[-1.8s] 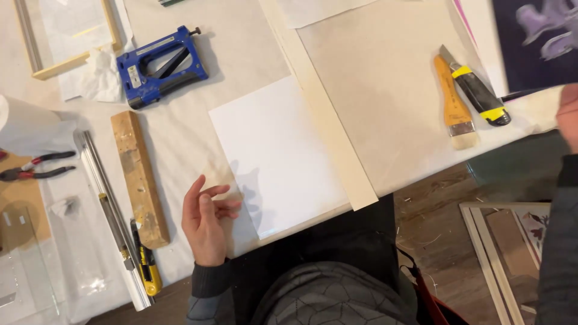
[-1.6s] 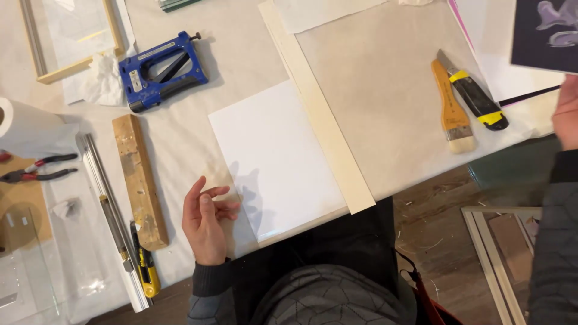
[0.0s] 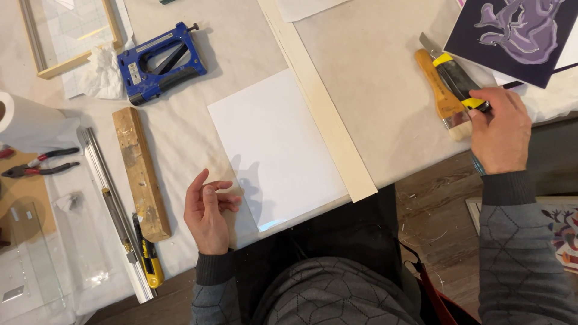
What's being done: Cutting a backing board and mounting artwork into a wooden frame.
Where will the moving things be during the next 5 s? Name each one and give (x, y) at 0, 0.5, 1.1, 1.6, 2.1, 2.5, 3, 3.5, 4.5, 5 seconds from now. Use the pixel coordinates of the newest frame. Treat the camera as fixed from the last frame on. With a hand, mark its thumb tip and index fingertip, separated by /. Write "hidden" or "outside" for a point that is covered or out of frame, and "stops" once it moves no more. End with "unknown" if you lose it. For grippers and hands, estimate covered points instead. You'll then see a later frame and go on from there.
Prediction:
light wooden picture frame with glass: (72, 23) (72, 23) (72, 23) (84, 41) (99, 47) (163, 58) (287, 79) (291, 137) (288, 140) (297, 146)
flat wooden-handled brush: (443, 96) (443, 96) (443, 96) (443, 96) (443, 96) (443, 96) (443, 96) (443, 96) (443, 96) (464, 80)
large black and yellow utility knife: (456, 75) (424, 63) stops
left hand: (207, 186)/(208, 171) (203, 181)/(204, 167) (215, 104)/(209, 95) (230, 102)/(225, 107) (227, 101)/(219, 94) (216, 93)/(211, 87) (175, 102)/(200, 90) (209, 101)/(211, 92) (218, 105)/(217, 96) (214, 111)/(212, 101)
right hand: (474, 115)/(477, 99) (370, 124)/(372, 109) (129, 44)/(136, 38) (113, 31)/(126, 22) (118, 19)/(127, 26) (141, 6)/(149, 13) (391, 108)/(387, 107) (375, 178)/(367, 170) (367, 187)/(371, 173) (468, 116)/(482, 114)

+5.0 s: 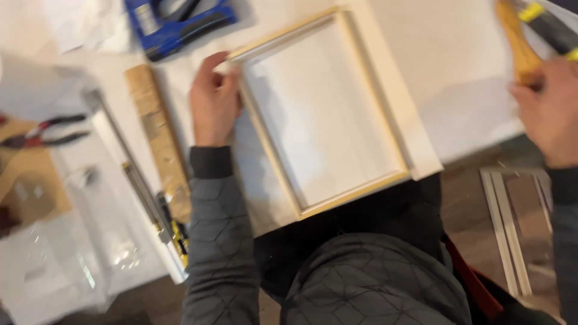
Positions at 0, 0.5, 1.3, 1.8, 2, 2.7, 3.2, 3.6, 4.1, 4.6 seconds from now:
light wooden picture frame with glass: (320, 113) (301, 115) (294, 118) (298, 118) (298, 123) (317, 126) (287, 131) (279, 143) (268, 151) (273, 153)
flat wooden-handled brush: (520, 47) (395, 64) (331, 50) (288, 40) (240, 63) (363, 109) (351, 145) (358, 113) (314, 165) (271, 252)
left hand: (232, 70)/(227, 57) (225, 73)/(220, 59) (218, 75)/(223, 62) (219, 77)/(224, 62) (218, 78)/(225, 64) (235, 80)/(242, 89) (212, 95)/(218, 109) (164, 128)/(179, 147) (171, 126)/(182, 132) (168, 137)/(187, 151)
right hand: (514, 89)/(530, 87) (401, 59)/(408, 42) (304, 27)/(302, 28) (299, 55)/(301, 51) (255, 80)/(247, 69) (393, 95)/(380, 80) (388, 110)/(366, 89) (415, 106)/(393, 99) (297, 129)/(286, 121) (288, 218)/(283, 206)

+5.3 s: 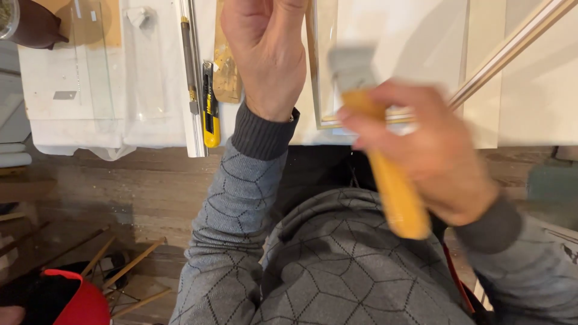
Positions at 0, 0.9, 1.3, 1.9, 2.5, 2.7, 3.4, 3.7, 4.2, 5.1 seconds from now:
light wooden picture frame with glass: (411, 36) (423, 10) (432, 7) (433, 12) (438, 2) outside outside (435, 5) outside (416, 16)
flat wooden-handled brush: (377, 140) (384, 192) (466, 178) outside outside (360, 129) (390, 106) (490, 123) (410, 177) (465, 187)
right hand: (366, 136)/(351, 121) (376, 190)/(361, 171) (443, 174)/(428, 147) (541, 134)/(527, 126) outside (413, 89)/(410, 54) (392, 105)/(372, 75) (470, 77)/(450, 61) (409, 173)/(390, 163) (475, 184)/(463, 179)

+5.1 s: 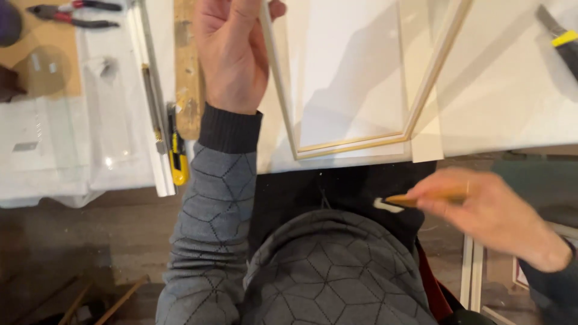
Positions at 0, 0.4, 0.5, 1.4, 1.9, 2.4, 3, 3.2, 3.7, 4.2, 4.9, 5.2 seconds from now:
purple figure art print: outside outside outside outside outside outside outside outside outside outside (371, 84) (368, 58)
light wooden picture frame with glass: (357, 54) (351, 59) (350, 61) (341, 66) (335, 63) (349, 68) (351, 72) stops
flat wooden-handled brush: (424, 197) (475, 154) (439, 149) (425, 138) (408, 151) (532, 79) (534, 84) (534, 84) (534, 84) (534, 84) (534, 84) outside
left hand: outside outside/(246, 10) outside/(243, 10) outside outside outside outside outside outside outside (253, 106)/(259, 72) (261, 116)/(267, 90)
right hand: (428, 196)/(418, 192) (454, 156)/(455, 144) (419, 159)/(419, 145) (399, 146)/(424, 133) (392, 155)/(409, 137) (494, 77)/(511, 71) outside outside outside unknown

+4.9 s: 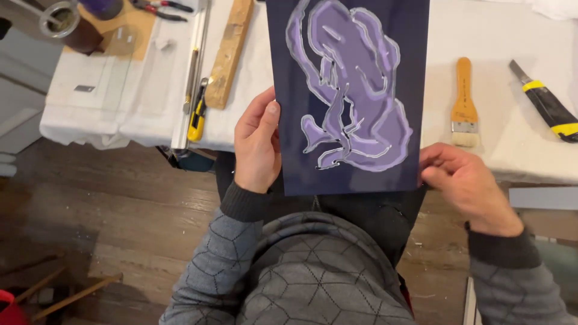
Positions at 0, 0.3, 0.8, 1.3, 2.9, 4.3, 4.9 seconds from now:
purple figure art print: (349, 88) (355, 87) (359, 96) (373, 90) (410, 96) (448, 134) (455, 140)
flat wooden-handled brush: (464, 103) (463, 77) (460, 84) (542, 17) outside outside outside
left hand: (274, 104)/(283, 85) (278, 114)/(286, 98) (283, 121)/(288, 105) (293, 110)/(304, 94) (308, 110)/(319, 90) (336, 143)/(349, 125) (340, 148)/(354, 132)
right hand: (426, 165)/(422, 154) (456, 96)/(477, 77) (454, 89)/(475, 78) (512, 49)/(514, 22) (546, 157)/(536, 118) (572, 185)/outside outside

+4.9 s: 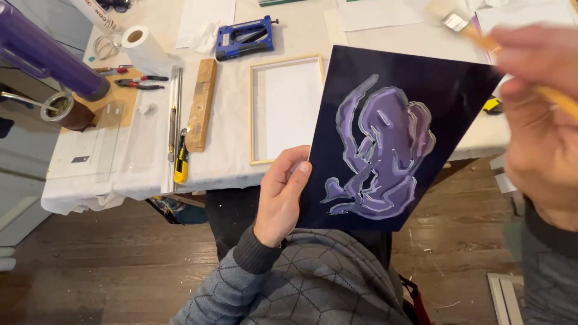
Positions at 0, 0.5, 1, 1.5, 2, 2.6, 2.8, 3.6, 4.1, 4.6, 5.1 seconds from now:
purple figure art print: (388, 140) (386, 133) (352, 131) (338, 103) (340, 93) (296, 88) (296, 96) (295, 114) stops
flat wooden-handled brush: (510, 59) (355, 251) (462, 66) (428, 124) (428, 124) (428, 124) (428, 124) (428, 124) (428, 124) (428, 124) hidden
left hand: (306, 165)/(315, 151) (305, 161)/(314, 146) (280, 149)/(290, 138) (273, 124)/(277, 112) (266, 107)/(278, 102) (233, 82)/(234, 74) (244, 109)/(244, 95) (250, 129)/(255, 117) (254, 131)/(257, 119) (257, 132)/(256, 119) (258, 134)/(256, 120)
right hand: (479, 101)/(469, 80) (353, 243)/(322, 237) (446, 64)/(460, 49) (411, 96)/(412, 94) (407, 77)/(403, 77) (339, 68)/(345, 64) (331, 102)/(336, 83) (331, 125)/(336, 111) (330, 125)/(335, 110) (328, 126)/(335, 111) (326, 131)/(336, 113)

